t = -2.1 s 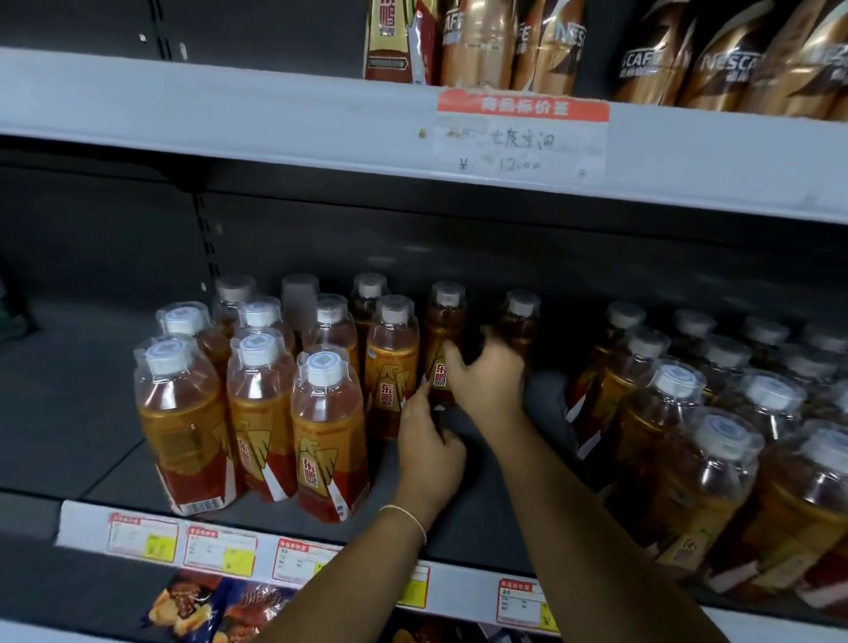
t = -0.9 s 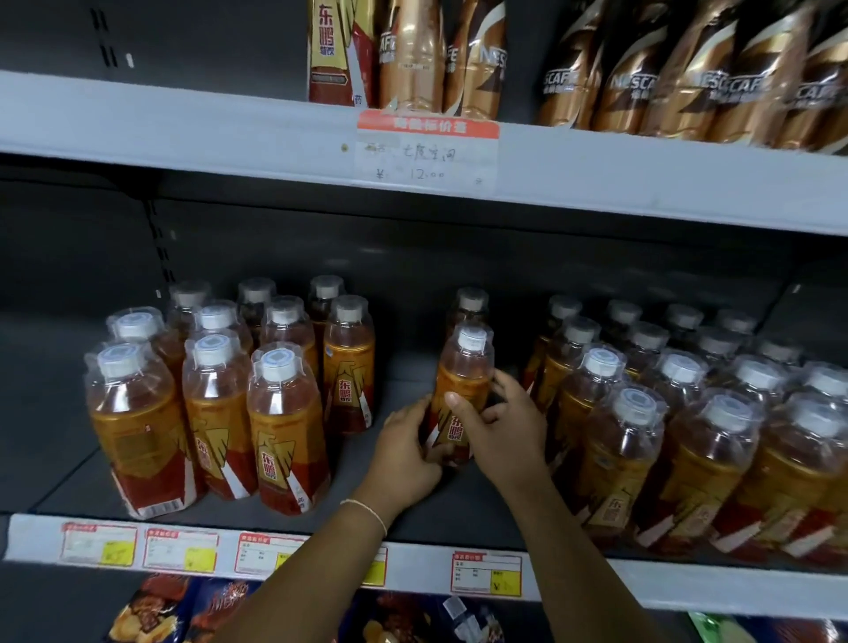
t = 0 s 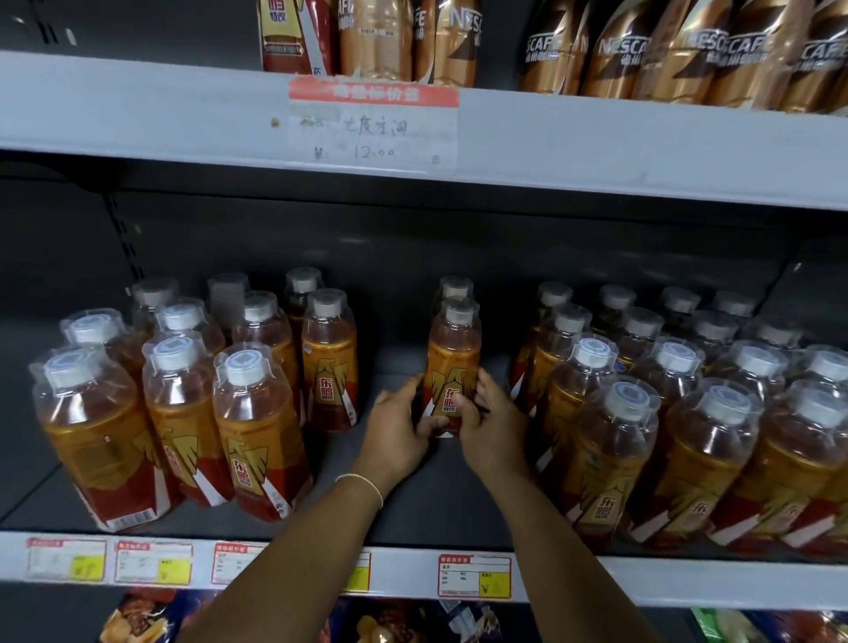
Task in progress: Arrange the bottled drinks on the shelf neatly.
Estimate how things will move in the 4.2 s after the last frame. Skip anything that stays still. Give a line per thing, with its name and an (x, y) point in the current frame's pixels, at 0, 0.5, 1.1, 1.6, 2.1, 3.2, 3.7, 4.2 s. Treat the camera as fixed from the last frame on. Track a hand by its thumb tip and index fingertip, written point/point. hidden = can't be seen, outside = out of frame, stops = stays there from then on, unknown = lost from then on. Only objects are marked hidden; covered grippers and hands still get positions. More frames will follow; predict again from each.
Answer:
amber energy drink bottle: (452, 366) (451, 369) (448, 330) stops
amber energy drink bottle: (330, 361) (330, 361) (331, 351) (368, 392) (421, 419) (457, 406) (455, 421) (452, 433)
left hand: (444, 413)/(424, 370) (422, 413)/(426, 392) (335, 413)/(335, 352) (341, 449)/(338, 362) (396, 483)/(403, 417) (442, 457)/(431, 396) (423, 446)/(425, 411) (217, 477)/(249, 425)
right hand: (457, 396)/(468, 366) (459, 401)/(471, 396) (328, 390)/(349, 355) (353, 425)/(366, 382) (408, 461)/(423, 404) (448, 447)/(475, 402) (455, 452)/(468, 453) (242, 500)/(291, 412)

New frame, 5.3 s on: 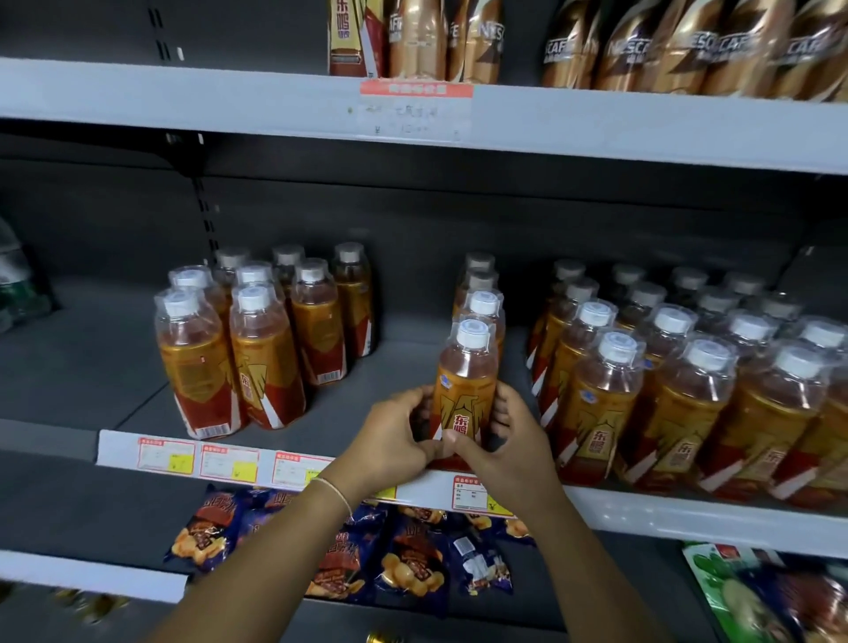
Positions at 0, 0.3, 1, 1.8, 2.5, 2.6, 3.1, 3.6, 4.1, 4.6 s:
amber energy drink bottle: (476, 270) (476, 270) (476, 270) (476, 270) (484, 268) (488, 269) (503, 269) (508, 269) (508, 270) (495, 290)
amber energy drink bottle: (472, 294) (472, 294) (472, 294) (472, 294) (480, 292) (485, 292) (501, 290) (506, 291) (508, 293) (497, 318)
amber energy drink bottle: (482, 318) (482, 318) (482, 318) (475, 315) (488, 318) (492, 319) (508, 319) (512, 321) (510, 321) (504, 347)
amber energy drink bottle: (464, 395) (473, 393) (477, 392) (478, 391) (489, 391) (494, 393) (511, 393) (517, 394) (515, 394) (523, 396)
left hand: (456, 442)/(447, 393) (467, 437)/(457, 388) (466, 442)/(459, 387) (440, 309)/(479, 325) (462, 323)/(485, 340) (466, 322)/(481, 337) (480, 319)/(503, 335) (481, 319)/(495, 337) (479, 335)/(500, 343) (485, 363)/(498, 362)
right hand: (446, 434)/(477, 380) (459, 429)/(486, 382) (464, 431)/(493, 383) (458, 425)/(498, 389) (468, 426)/(501, 395) (472, 428)/(506, 396) (486, 430)/(529, 395) (491, 429)/(535, 395) (492, 433)/(538, 398) (508, 439)/(525, 409)

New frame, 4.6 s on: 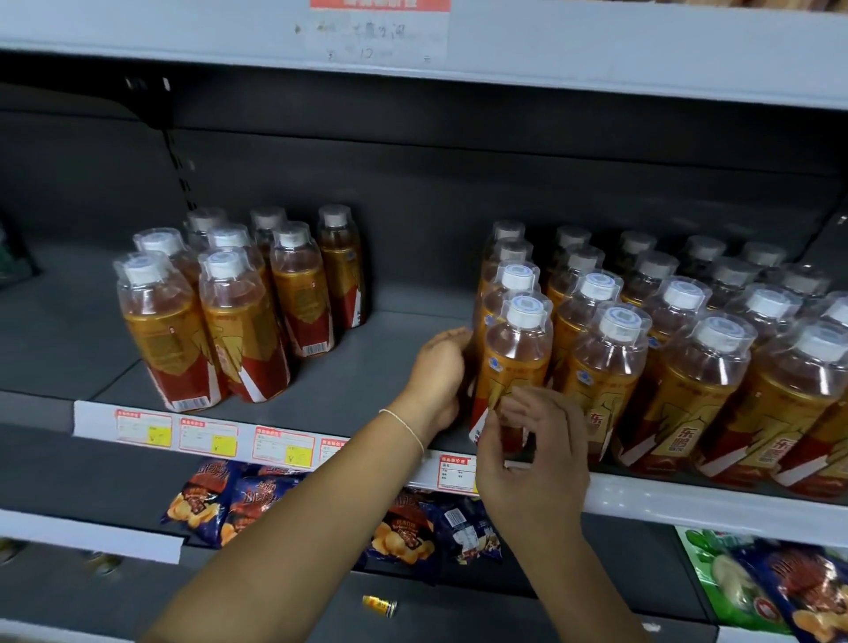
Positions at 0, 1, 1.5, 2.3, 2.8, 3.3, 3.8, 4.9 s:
amber energy drink bottle: (242, 327) (236, 324) (347, 333) (411, 279) (412, 270) (410, 271) (405, 232) (405, 232)
amber energy drink bottle: (301, 292) (301, 292) (301, 292) (301, 292) (301, 292) (301, 292) (296, 286) (374, 318)
left hand: (477, 338)/(490, 337) (196, 326)/(211, 313) (296, 365)/(326, 338) (363, 334)/(376, 302) (348, 338)/(368, 314) (343, 340)/(359, 315) (276, 349)/(277, 303) (368, 367)/(369, 337)
right hand: (496, 421)/(515, 389) (222, 368)/(274, 310) (340, 381)/(360, 322) (395, 308)/(430, 292) (399, 302)/(430, 291) (396, 311)/(438, 292) (304, 312)/(334, 294) (372, 355)/(401, 311)

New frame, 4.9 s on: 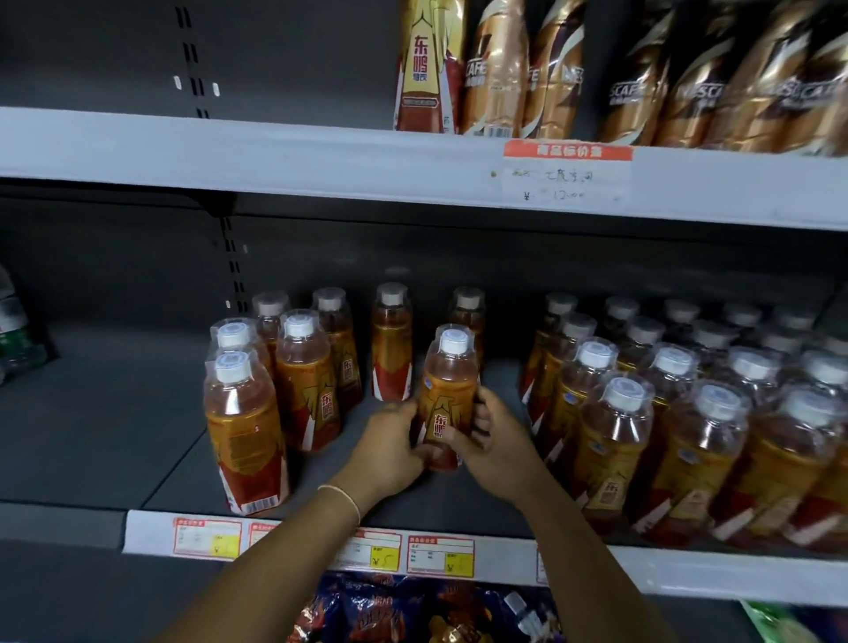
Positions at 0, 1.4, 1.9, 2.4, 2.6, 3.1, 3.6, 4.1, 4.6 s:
amber energy drink bottle: (448, 398) (466, 367) (461, 350) (463, 343) stops
amber energy drink bottle: (392, 343) (392, 343) (392, 343) (391, 338) (387, 343) (407, 397) (450, 414) (474, 406) (472, 401)
left hand: (440, 448)/(436, 415) (453, 416)/(440, 396) (404, 415)/(400, 391) (373, 448)/(366, 389) (374, 450)/(367, 391) (394, 453)/(369, 380) (451, 469)/(438, 417) (474, 458)/(456, 403) (472, 453)/(451, 395)
right hand: (444, 435)/(465, 386) (452, 398)/(480, 375) (436, 381)/(447, 372) (371, 344)/(410, 319) (375, 356)/(408, 320) (405, 411)/(420, 333) (451, 437)/(469, 379) (460, 440)/(489, 394) (462, 433)/(489, 396)

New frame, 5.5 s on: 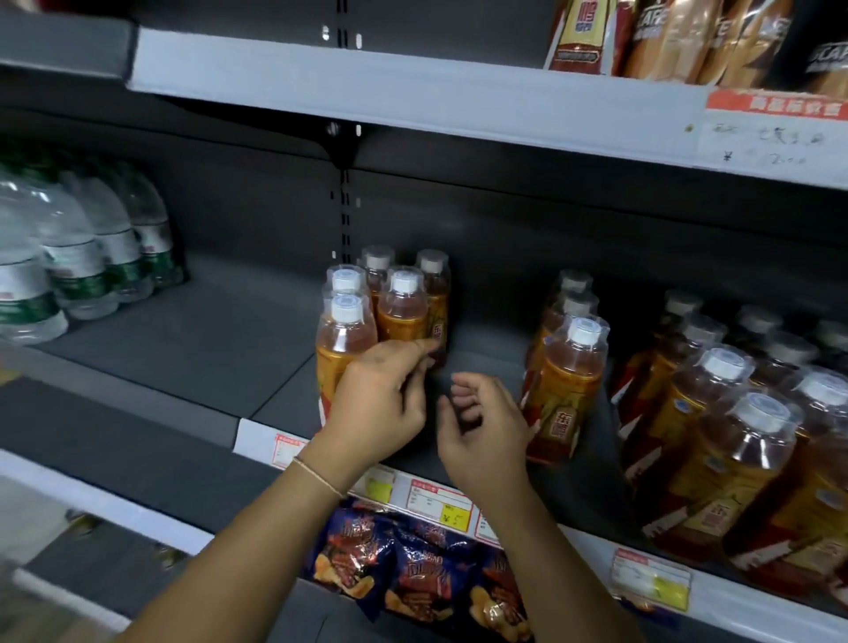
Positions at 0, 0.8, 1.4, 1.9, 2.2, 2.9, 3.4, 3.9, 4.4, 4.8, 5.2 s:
amber energy drink bottle: (566, 294) (566, 294) (566, 294) (566, 294) (566, 294) (566, 294) (570, 285) (571, 286) (593, 289) (613, 293) (614, 293)
amber energy drink bottle: (559, 327) (559, 327) (559, 327) (559, 327) (559, 327) (559, 327) (579, 314) (578, 314) (601, 315) (622, 320) (623, 320)
amber energy drink bottle: (566, 390) (566, 390) (566, 390) (566, 390) (566, 390) (566, 390) (589, 348) (586, 347) (613, 351) (639, 357) (639, 358)
amber energy drink bottle: (343, 351) (378, 383) (508, 417) (568, 429) (569, 427) (568, 429) (565, 429) (564, 429) (584, 433) (611, 439) (614, 440)
left hand: (416, 365)/(434, 340) (334, 409)/(355, 371) (481, 481)/(488, 446) (529, 478)/(529, 461) (528, 481)/(545, 459) (534, 340)/(529, 344) (532, 331)/(547, 345) (540, 333)/(555, 352) (563, 331)/(569, 355) (571, 338)/(609, 355) (579, 338)/(617, 359)
right hand: (444, 402)/(453, 378) (362, 435)/(391, 369) (487, 467)/(521, 402) (535, 477)/(586, 421) (534, 473)/(589, 423) (535, 465)/(592, 426) (533, 463)/(589, 426) (535, 462)/(581, 439) (554, 468)/(597, 455) (576, 476)/(626, 464) (580, 480)/(635, 468)

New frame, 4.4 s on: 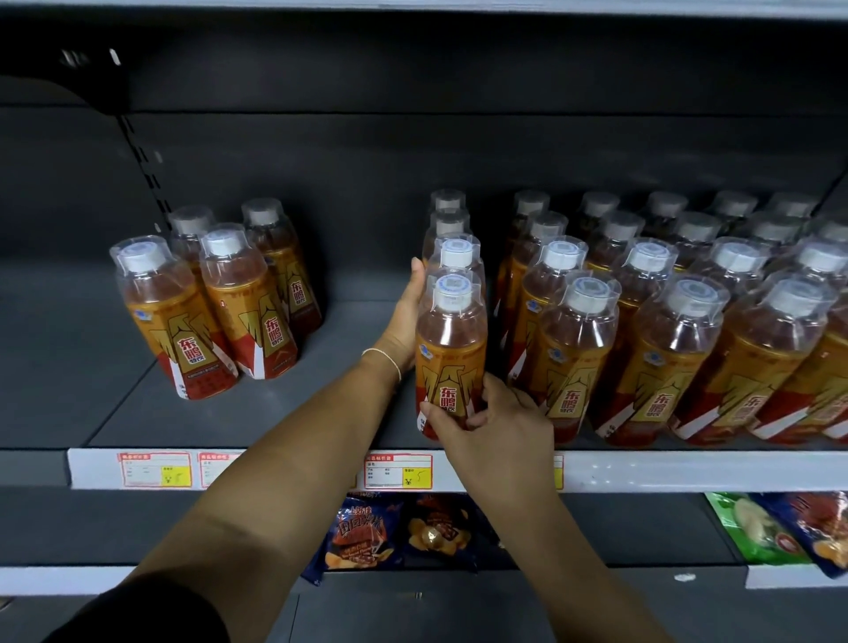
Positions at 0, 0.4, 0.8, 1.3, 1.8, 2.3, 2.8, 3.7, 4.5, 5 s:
amber energy drink bottle: (447, 207) (466, 207) (465, 206) (463, 207) (454, 230) stops
amber energy drink bottle: (445, 233) (465, 233) (466, 233) (465, 234) (454, 261) stops
amber energy drink bottle: (452, 269) (478, 269) (479, 270) (477, 270) (466, 297) stops
amber energy drink bottle: (450, 358) (477, 356) (481, 357) stops
amber energy drink bottle: (248, 304) (248, 304) (248, 304) (248, 304) (248, 304) (248, 304) (236, 300) (367, 284) (376, 258) (371, 258)
left hand: (421, 259)/(446, 281) (436, 264)/(477, 272) (441, 262)/(484, 274) (442, 276)/(480, 283) (441, 299)/(439, 299) (385, 326)/(395, 324) (200, 334)/(215, 309) (325, 283)/(350, 288) (297, 310)/(307, 294) (259, 358)/(263, 315)
right hand: (425, 401)/(471, 375) (448, 402)/(498, 376) (454, 405)/(507, 377) (455, 399)/(508, 363) (462, 398)/(501, 436) (368, 416)/(386, 430) (241, 361)/(277, 313) (345, 327)/(388, 304) (356, 301)/(402, 277) (273, 314)/(294, 278)

